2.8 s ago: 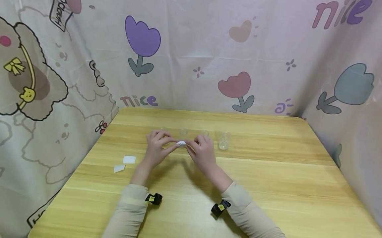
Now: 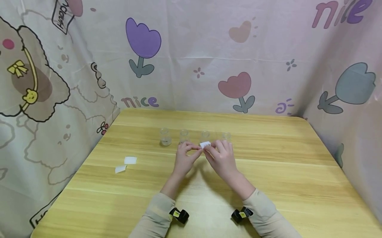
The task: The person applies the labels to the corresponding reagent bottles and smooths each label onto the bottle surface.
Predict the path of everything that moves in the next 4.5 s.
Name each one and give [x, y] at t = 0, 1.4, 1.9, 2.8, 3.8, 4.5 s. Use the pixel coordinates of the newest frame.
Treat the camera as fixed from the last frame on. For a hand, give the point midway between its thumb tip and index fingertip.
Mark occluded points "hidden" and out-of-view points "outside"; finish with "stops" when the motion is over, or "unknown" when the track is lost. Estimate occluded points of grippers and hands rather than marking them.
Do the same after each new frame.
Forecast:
white label backing paper: hidden hidden hidden [199, 147] [192, 143] [161, 138]
left hand: [199, 151] [198, 150] [198, 151] [194, 151] [187, 146] [150, 141]
right hand: [201, 151] [201, 151] [201, 151] [206, 149] [211, 145] [212, 145]

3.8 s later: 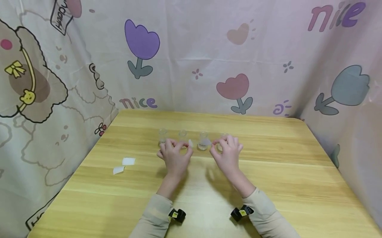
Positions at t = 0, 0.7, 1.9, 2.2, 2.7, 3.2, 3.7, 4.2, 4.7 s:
white label backing paper: [190, 143] [159, 138] [131, 158] stops
left hand: [185, 147] [148, 141] [121, 160] [120, 161] [129, 148] [154, 137] [187, 137] [201, 138] [204, 140]

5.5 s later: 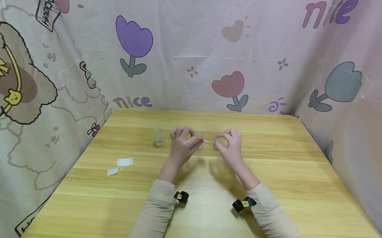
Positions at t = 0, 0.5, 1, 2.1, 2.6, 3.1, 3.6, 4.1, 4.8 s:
small white sticker label with writing: [207, 141] [209, 142] [210, 144] [216, 139] [220, 141] [221, 145] stops
left hand: [199, 142] [201, 141] [201, 141] [207, 140] [212, 144] stops
right hand: [212, 140] [213, 138] [211, 145] [217, 140] [222, 143] stops

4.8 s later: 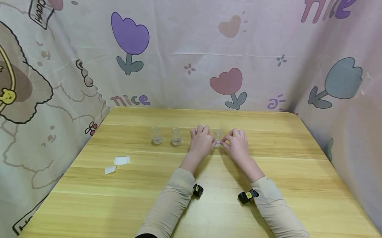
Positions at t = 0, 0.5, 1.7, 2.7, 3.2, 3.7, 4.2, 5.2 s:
left hand: [211, 143] [211, 143] [210, 140] [210, 139] [210, 138] [210, 138] [209, 138] [194, 133]
right hand: [219, 143] [219, 143] [218, 139] [219, 140] [219, 140] [219, 140] [220, 139] [231, 136]

